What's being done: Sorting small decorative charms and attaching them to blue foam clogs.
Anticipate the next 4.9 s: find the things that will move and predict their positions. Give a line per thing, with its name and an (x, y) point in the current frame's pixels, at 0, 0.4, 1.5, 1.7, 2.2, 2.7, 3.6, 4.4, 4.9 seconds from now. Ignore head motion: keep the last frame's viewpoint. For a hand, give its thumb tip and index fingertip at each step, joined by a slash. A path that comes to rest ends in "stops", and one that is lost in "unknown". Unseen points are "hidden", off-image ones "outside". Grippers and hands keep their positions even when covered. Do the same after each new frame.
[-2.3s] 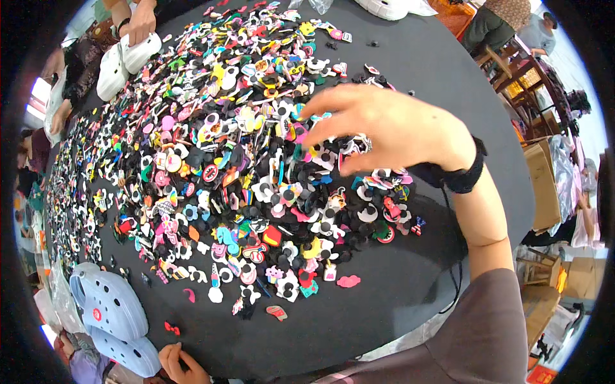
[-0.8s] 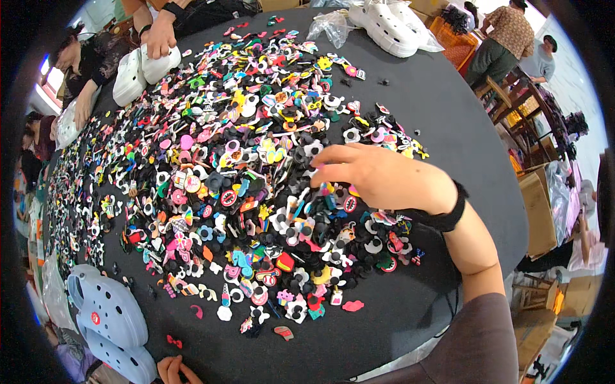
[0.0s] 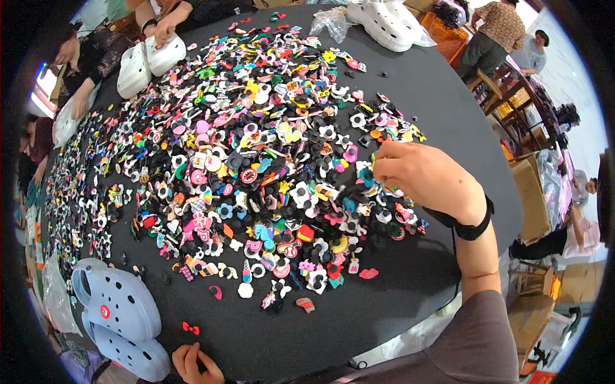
small red charm: (333, 271) (333, 271) (333, 271) (333, 271) (333, 271) (333, 271) (363, 219) (360, 203) (355, 222)
right hand: (390, 187)/(379, 176) (337, 225)/(318, 206) (384, 190)/(365, 174) (403, 166)/(390, 147) (391, 200)/(373, 184) (373, 231)/(358, 218) (372, 226)/(363, 213) (367, 213)/(352, 199) (362, 227)/(345, 214)

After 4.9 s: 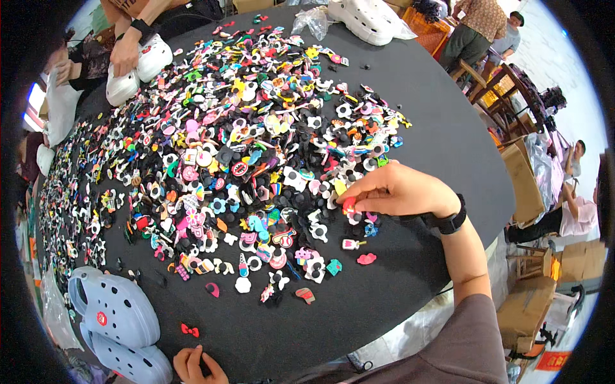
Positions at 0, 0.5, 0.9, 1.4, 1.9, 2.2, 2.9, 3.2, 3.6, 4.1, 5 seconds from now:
small red charm: (349, 204) (348, 224) (348, 224) (348, 224) (348, 224) (348, 224) (348, 224) (348, 224) hidden hidden hidden
handful of assorted charms: hidden hidden (310, 177) (353, 154) (333, 165) (327, 171) (324, 167) hidden hidden hidden hidden
left hand: (201, 351)/(198, 347) (204, 353)/(202, 348) (203, 355)/(201, 350) (206, 351)/(205, 347) (204, 353)/(200, 347) outside/(190, 379) (222, 243)/(236, 205) (197, 263)/(215, 248) (248, 265)/(260, 232) (215, 290)/(237, 271) (297, 289)/(324, 264)
right hand: (356, 212)/(338, 201) (299, 184)/(267, 143) (340, 193)/(310, 188) (357, 181)/(342, 140) (346, 153)/(322, 140) (354, 155)/(321, 145) (341, 173)/(317, 146) (340, 181)/(324, 162) (336, 237)/(314, 230) (371, 195)/(362, 197) (346, 188)/(343, 183)

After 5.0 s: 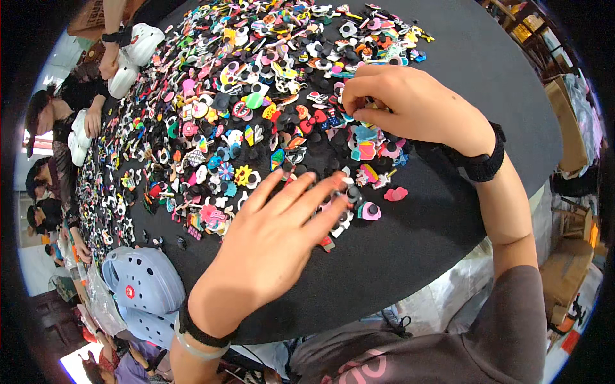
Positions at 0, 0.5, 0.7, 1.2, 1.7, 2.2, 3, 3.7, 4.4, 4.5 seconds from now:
left hand: (313, 236)/(343, 204) (304, 249)/(325, 222) (313, 265)/(329, 234) (307, 223)/(320, 198) (305, 221)/(307, 210) (268, 251)/(280, 227) (165, 160)/(162, 127) (173, 171)/(183, 158) (196, 119)/(206, 106) (189, 124)/(200, 114)

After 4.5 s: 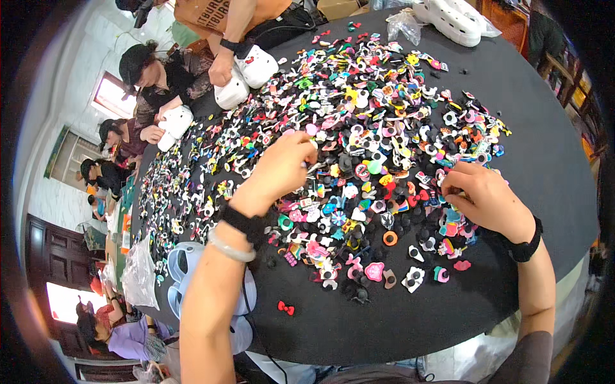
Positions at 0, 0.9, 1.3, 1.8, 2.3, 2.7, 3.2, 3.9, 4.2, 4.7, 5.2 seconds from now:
red butterfly-shaped charm: hidden hidden hidden hidden hidden hidden (279, 142) (252, 181) (338, 287) (401, 284) (417, 231)
left hand: (299, 165)/(311, 158) (247, 197)/(256, 194) (283, 137)/(285, 118) (271, 208)/(295, 200) (275, 134)/(288, 118) (265, 144)/(279, 132) (272, 141)/(269, 140) (239, 191)/(246, 183) (321, 291)/(327, 277) (388, 289)/(388, 280) (267, 135)/(268, 124)
right hand: (453, 197)/(453, 193) (455, 200)/(454, 195) (457, 200)/(456, 195) (456, 200)/(455, 195) (455, 201)/(455, 195) (456, 200)/(455, 195) (456, 201)/(454, 195) (456, 199)/(455, 192) (435, 273)/(422, 239) (416, 283)/(407, 275) (429, 237)/(426, 233)

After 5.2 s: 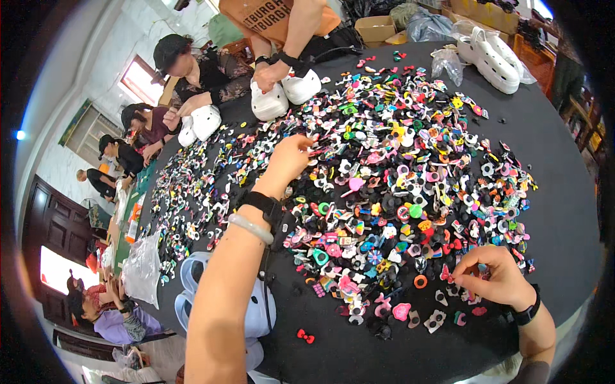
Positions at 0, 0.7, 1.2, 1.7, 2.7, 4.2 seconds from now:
red butterfly-shaped charm: (449, 276) (450, 261) (450, 259) (450, 263) (457, 252) (466, 241)
pink star charm: hidden (307, 160) (309, 178) (337, 368) (317, 334) (310, 344)
left hand: (311, 155)/(313, 145) (304, 159)/(308, 159) (302, 178)/(308, 173) (325, 367)/(337, 361) (316, 344)/(314, 332) outside/(341, 376)
right hand: (459, 282)/(457, 278) (460, 267)/(458, 264) (458, 268)/(455, 259) (458, 269)/(455, 258) (466, 258)/(462, 251) (475, 245)/(471, 238)

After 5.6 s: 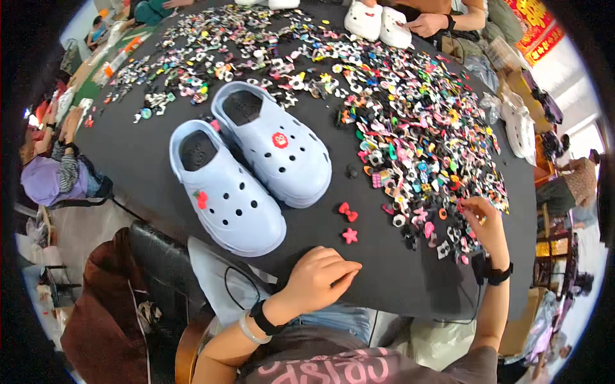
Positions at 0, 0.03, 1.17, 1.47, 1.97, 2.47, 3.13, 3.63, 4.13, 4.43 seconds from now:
left hand: (354, 272)/(359, 266) (354, 273)/(359, 266) (356, 277)/(363, 272) (348, 272)/(356, 267) (340, 281)/(349, 275) (345, 276)/(355, 266) (344, 278)/(354, 271) (341, 276)/(349, 269) (354, 276)/(359, 273) (356, 275)/(357, 272)
right hand: (468, 214)/(465, 204) (468, 213)/(465, 203) (536, 258)/(551, 235) (513, 278)/(525, 259) (508, 266)/(517, 252) (499, 270)/(501, 255) (561, 285)/(562, 275) unknown

